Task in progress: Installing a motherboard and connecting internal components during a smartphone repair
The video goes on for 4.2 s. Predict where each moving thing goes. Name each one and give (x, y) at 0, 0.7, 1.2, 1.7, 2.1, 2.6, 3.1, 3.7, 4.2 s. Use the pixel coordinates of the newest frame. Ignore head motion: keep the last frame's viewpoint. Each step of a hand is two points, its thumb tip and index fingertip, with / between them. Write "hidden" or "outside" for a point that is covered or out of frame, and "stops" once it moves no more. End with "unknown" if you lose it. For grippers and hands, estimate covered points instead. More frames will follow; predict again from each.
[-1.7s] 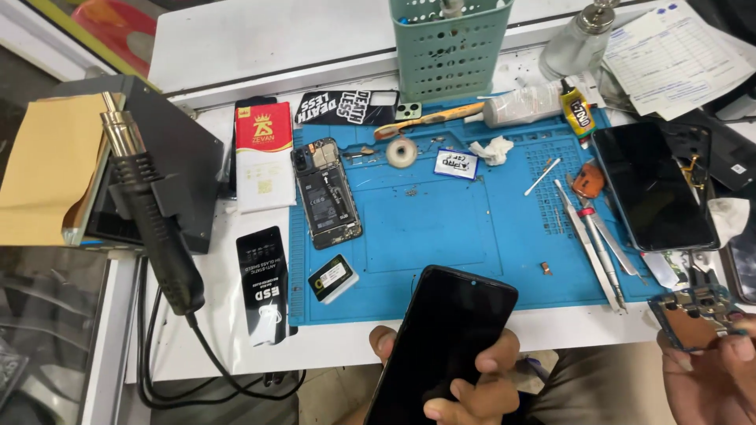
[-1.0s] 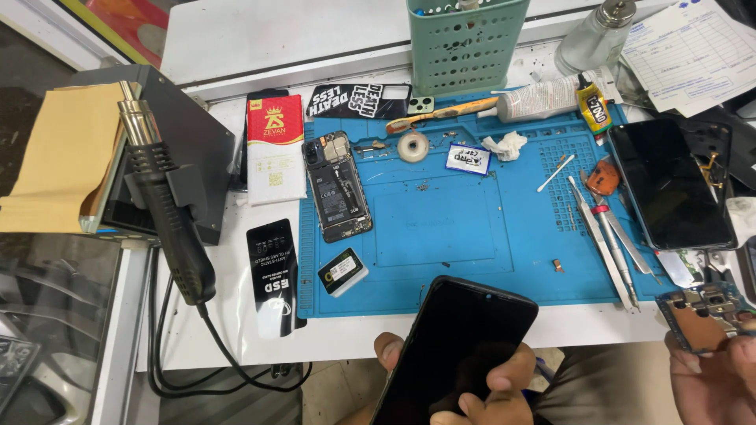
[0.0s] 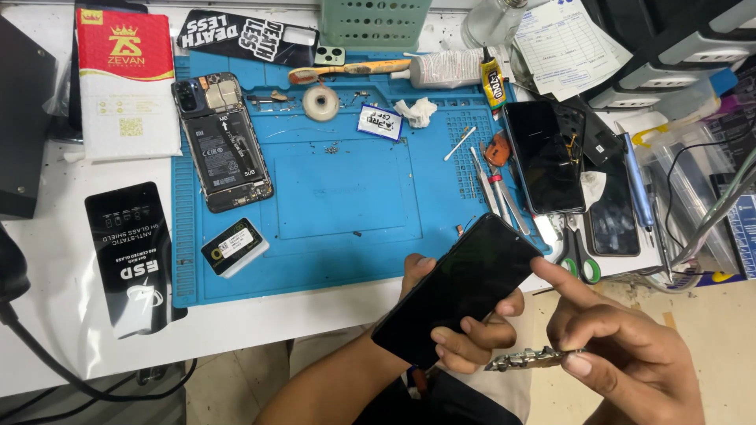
Realme smartphone with open back: (457, 293) (460, 298) (458, 298) (450, 304) (453, 306) (452, 313) (463, 323) (438, 270) (433, 262)
motherboard with copper shield: (529, 359) (526, 355) (506, 344) (494, 353) (506, 354) (489, 360) (583, 368) (535, 230) (490, 197)
left hand: (431, 262)/(497, 311) (434, 271)/(498, 320) (434, 276)/(498, 317) (430, 280)/(494, 321) (427, 284)/(493, 325) (441, 299)/(502, 325) (481, 333)/(492, 285) (463, 267)/(463, 246) (454, 262)/(470, 240)
right hand: (570, 354)/(569, 348) (566, 356)/(565, 348) (542, 348)/(542, 350) (530, 355)/(532, 363) (549, 357)/(543, 360) (523, 369)/(527, 372) (637, 374)/(623, 356) (573, 248)/(587, 226) (525, 210)/(534, 199)

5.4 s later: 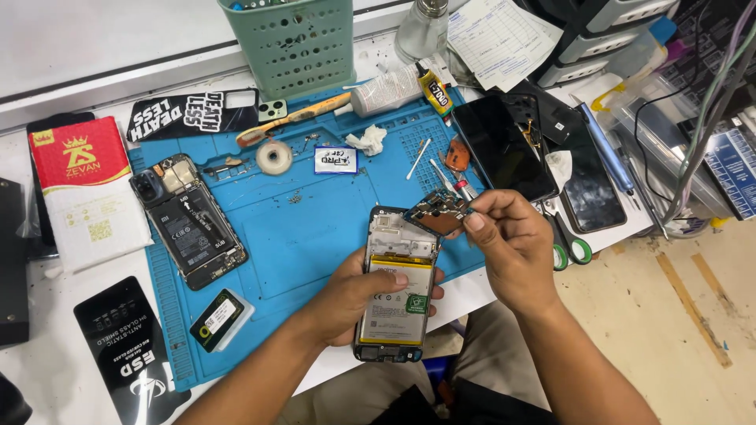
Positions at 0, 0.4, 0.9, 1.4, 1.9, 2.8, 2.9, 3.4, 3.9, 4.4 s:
Realme smartphone with open back: (397, 284) (394, 283) (392, 282) (383, 286) (385, 285) (389, 284) (389, 283) (390, 295) (387, 301) (388, 304)
motherboard with copper shield: (439, 214) (445, 209) (439, 212) (417, 229) (411, 232) (408, 235) (408, 237) (409, 248) (407, 254) (409, 257)
left hand: (410, 279)/(425, 252) (408, 275)/(423, 248) (402, 272)/(420, 249) (392, 247)/(422, 251) (377, 235)/(426, 254) (378, 239)/(421, 258) (379, 241)/(418, 256) (379, 250)/(406, 273) (376, 249)/(389, 289) (379, 248)/(394, 281)
right hand: (471, 217)/(474, 208) (474, 214)/(476, 207) (471, 217)/(473, 211) (452, 230)/(455, 221) (445, 231)/(447, 222) (443, 234)/(442, 224) (443, 234)/(441, 224) (445, 259)/(444, 230) (440, 265)/(437, 243) (441, 270)/(440, 246)

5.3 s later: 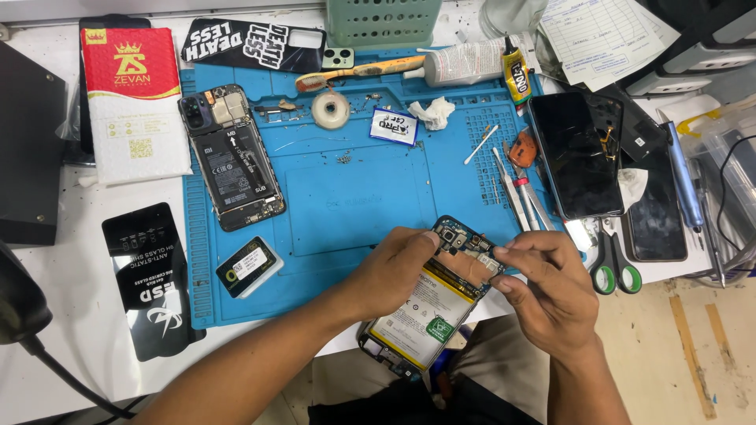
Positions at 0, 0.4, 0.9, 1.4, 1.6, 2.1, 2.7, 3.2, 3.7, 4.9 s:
left hand: (436, 237)/(436, 273) (437, 239)/(437, 276) (436, 239)/(433, 274) (434, 244)/(449, 274) (434, 244)/(446, 276) (438, 248)/(442, 277) (443, 250)/(452, 281) (448, 254)/(441, 286) (439, 247)/(453, 281) (437, 240)/(427, 268)
right hand: (501, 280)/(504, 250) (496, 280)/(500, 253) (493, 278)/(496, 258) (497, 281)/(498, 252) (498, 283)/(498, 247) (495, 280)/(493, 254) (485, 274)/(482, 249) (489, 277)/(487, 258) (511, 284)/(514, 258) (496, 282)/(507, 256)

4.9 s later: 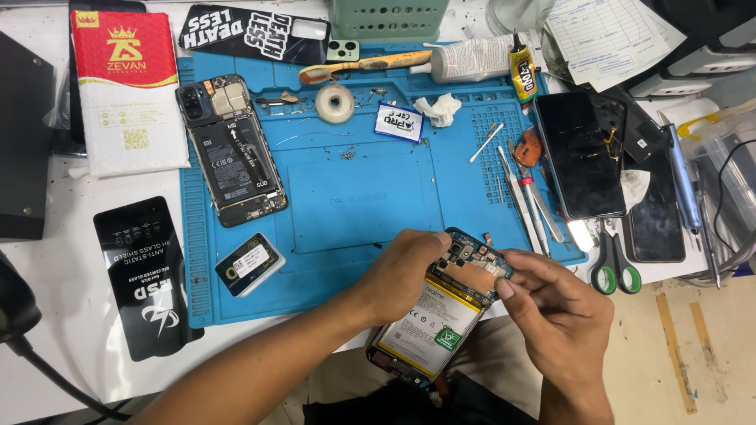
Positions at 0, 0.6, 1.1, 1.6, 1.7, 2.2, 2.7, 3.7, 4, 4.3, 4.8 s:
Realme smartphone with open back: (438, 308) (439, 309) (451, 299) (451, 293) (452, 293) (453, 294) (450, 291) (446, 291) (445, 296) (445, 304) (444, 311)
motherboard with copper shield: (474, 266) (472, 265) (476, 248) (476, 246) (476, 247) (475, 245) (471, 242) (473, 245) (475, 247) (475, 257) (478, 268)
left hand: (443, 239)/(433, 268) (445, 237)/(437, 269) (446, 224)/(507, 275) (442, 223)/(500, 262) (444, 224)/(500, 261) (444, 222)/(500, 255) (443, 220)/(500, 258) (441, 220)/(497, 259) (440, 218)/(497, 270) (446, 227)/(491, 270) (455, 236)/(480, 270)
right hand: (502, 283)/(513, 257) (500, 284)/(511, 257) (509, 262)/(515, 235) (576, 265)/(592, 243) (575, 262)/(584, 242) (563, 263)/(569, 247) (540, 271)/(534, 253) (543, 256)/(575, 233) (524, 269)/(545, 236) (516, 269)/(529, 238) (521, 285)/(505, 259)

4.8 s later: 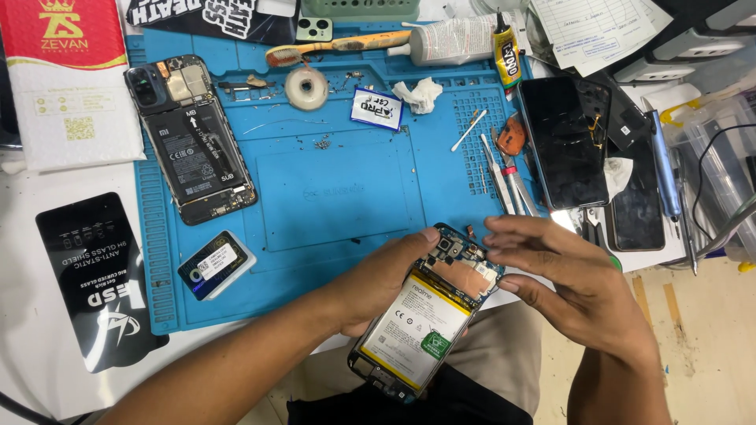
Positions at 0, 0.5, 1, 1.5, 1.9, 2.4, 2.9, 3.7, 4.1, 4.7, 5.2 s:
Realme smartphone with open back: (426, 312) (426, 318) (428, 314) (428, 314) (425, 322) (424, 329) (417, 335) (418, 341) (419, 339) (429, 334) (427, 336)
motherboard with copper shield: (462, 266) (464, 273) (463, 266) (464, 268) (463, 276) (463, 284) (456, 291) (458, 298) (456, 290) (457, 283) (456, 282)
left hand: (437, 232)/(464, 267) (437, 238)/(445, 268) (441, 241)/(447, 286) (446, 236)/(461, 279) (441, 244)/(440, 276) (450, 242)/(439, 285) (446, 254)/(432, 285) (449, 269)/(420, 281) (445, 262)/(426, 285) (447, 253)/(432, 282) (444, 250)/(436, 277)
right hand: (506, 284)/(489, 257) (512, 294)/(492, 270) (509, 285)/(491, 261) (510, 289)/(492, 262) (509, 293)/(490, 268) (507, 302)/(485, 276) (505, 305)/(481, 285) (501, 311)/(477, 289) (490, 299)/(477, 275) (495, 295)/(488, 272) (483, 314)/(487, 266)

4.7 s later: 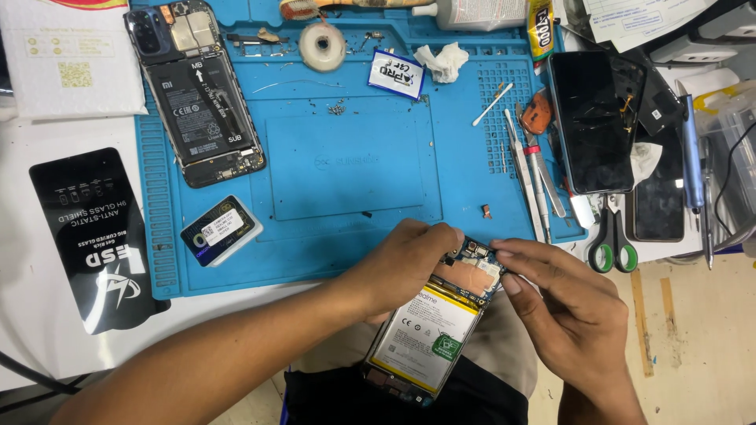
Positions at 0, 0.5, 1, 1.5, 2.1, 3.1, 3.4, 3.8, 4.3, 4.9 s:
right hand: (507, 282)/(501, 257) (491, 300)/(500, 251) (484, 312)/(490, 255) (484, 297)/(502, 254) (489, 295)/(512, 269) (484, 298)/(509, 250) (480, 307)/(507, 251) (483, 306)/(512, 252) (479, 311)/(510, 255) (472, 297)/(499, 247)

